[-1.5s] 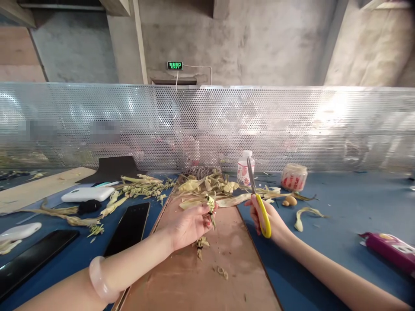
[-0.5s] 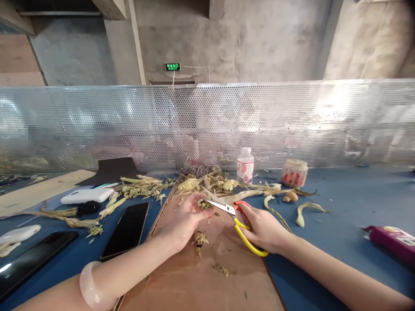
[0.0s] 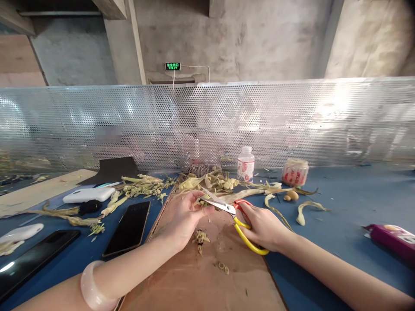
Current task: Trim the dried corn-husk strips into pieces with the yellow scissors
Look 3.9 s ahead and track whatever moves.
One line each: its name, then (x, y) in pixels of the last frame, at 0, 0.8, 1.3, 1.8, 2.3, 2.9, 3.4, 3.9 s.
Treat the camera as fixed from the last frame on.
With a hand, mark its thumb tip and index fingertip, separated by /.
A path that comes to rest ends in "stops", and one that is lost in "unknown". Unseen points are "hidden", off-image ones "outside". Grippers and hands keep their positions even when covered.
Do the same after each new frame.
scissors with yellow and red handles: (233, 213) (234, 212) (234, 212) (233, 212) (232, 211) (239, 204) (238, 201) (234, 204)
crumpled corn-husk piece: (202, 203) (204, 202) (203, 202) (201, 202) (201, 201) (203, 196) (147, 184) hidden
left hand: (214, 208)/(207, 196) (215, 210)/(206, 197) (214, 209)/(208, 197) (213, 206)/(208, 196) (211, 204)/(208, 195) (210, 204)/(208, 195) (156, 183)/(151, 182) (168, 202)/(161, 204)
right hand: (236, 223)/(240, 217) (236, 223)/(237, 212) (236, 222)/(240, 217) (235, 222)/(240, 217) (235, 222)/(241, 217) (241, 212)/(243, 203) (239, 212)/(242, 203) (238, 214)/(241, 207)

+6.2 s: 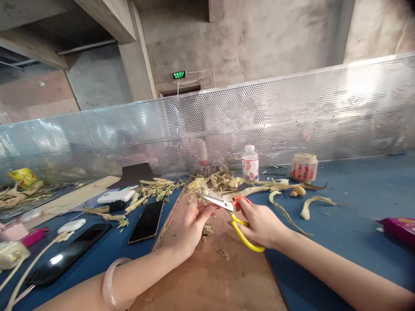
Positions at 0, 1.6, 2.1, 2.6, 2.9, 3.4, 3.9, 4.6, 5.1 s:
left hand: (214, 205)/(217, 196) (205, 199)/(207, 194) unknown

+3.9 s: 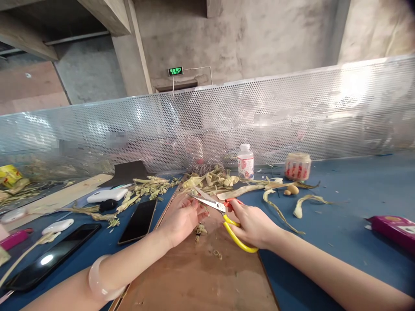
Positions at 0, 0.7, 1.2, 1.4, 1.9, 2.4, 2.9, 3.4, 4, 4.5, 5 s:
scissors with yellow and red handles: (224, 211) (225, 211) (225, 211) (225, 211) (225, 211) (225, 211) (225, 212) (225, 211) (226, 210) (232, 203) (232, 206)
short pale corn-husk piece: (192, 197) (192, 198) (192, 198) (192, 198) (192, 198) (192, 198) (192, 198) (192, 197) (192, 195) (201, 204) (206, 200)
right hand: (225, 221)/(229, 212) (225, 221)/(231, 214) (225, 221)/(231, 214) (225, 221)/(231, 214) (226, 220)/(231, 214) (225, 221)/(232, 216) (226, 221)/(233, 218) (227, 220)/(234, 219) (228, 219)/(236, 219) (231, 210)/(235, 205) (232, 214)/(237, 211)

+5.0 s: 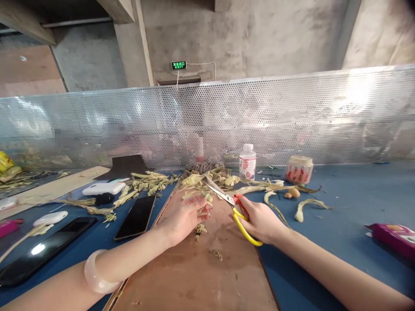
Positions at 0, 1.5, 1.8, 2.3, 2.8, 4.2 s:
scissors with yellow and red handles: (234, 206) (234, 205) (233, 207) (235, 203) (234, 198) (219, 211)
short pale corn-husk piece: (208, 199) (205, 198) (204, 201) (203, 203) (205, 196) (193, 193)
left hand: (206, 201)/(204, 202) (203, 198)/(201, 202) (202, 198)/(200, 202) (203, 199)/(200, 202) (202, 195)/(200, 199) (188, 195)/(193, 191)
right hand: (233, 215)/(239, 212) (235, 214)/(240, 207) (235, 216)/(243, 210) (237, 212)/(242, 202) (238, 210)/(242, 203) (230, 220)/(227, 204)

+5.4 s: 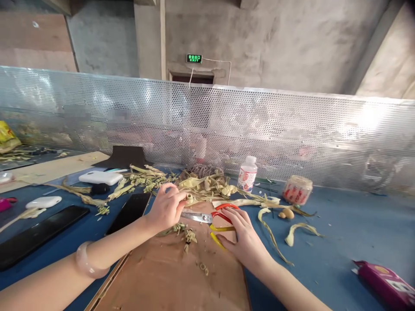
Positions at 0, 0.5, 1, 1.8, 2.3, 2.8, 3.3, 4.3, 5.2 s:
scissors with yellow and red handles: (211, 220) (205, 230) (207, 227) (215, 220) (212, 222) (211, 224) (209, 222) (202, 216) (209, 226)
short pale corn-husk piece: (189, 198) (182, 195) (173, 184) hidden hidden hidden hidden hidden hidden
left hand: (184, 199)/(188, 199) (180, 197)/(180, 204) (169, 185)/(170, 182) (193, 209)/(203, 196) (191, 205)/(198, 203) (190, 203)/(196, 203) (190, 202)/(196, 201) (192, 204)/(203, 195) (190, 199)/(200, 199)
right hand: (223, 232)/(220, 211) (249, 219)/(237, 212) (225, 240)/(214, 224) (229, 233)/(225, 215) (222, 238)/(221, 221) (220, 242)/(220, 222) (217, 241)/(218, 223) (190, 215)/(189, 209) (209, 223)/(213, 214)

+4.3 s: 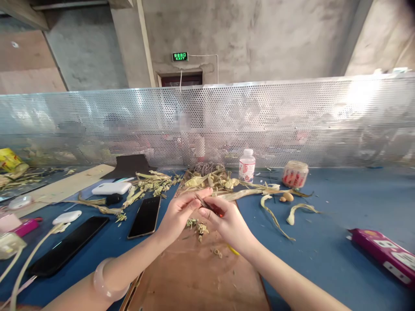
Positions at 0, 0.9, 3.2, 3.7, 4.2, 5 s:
scissors with yellow and red handles: (211, 209) (217, 217) hidden hidden outside outside
left hand: (200, 200)/(209, 192) (198, 196)/(206, 196) outside outside outside outside
right hand: (200, 209)/(198, 205) (217, 214)/(220, 207) unknown

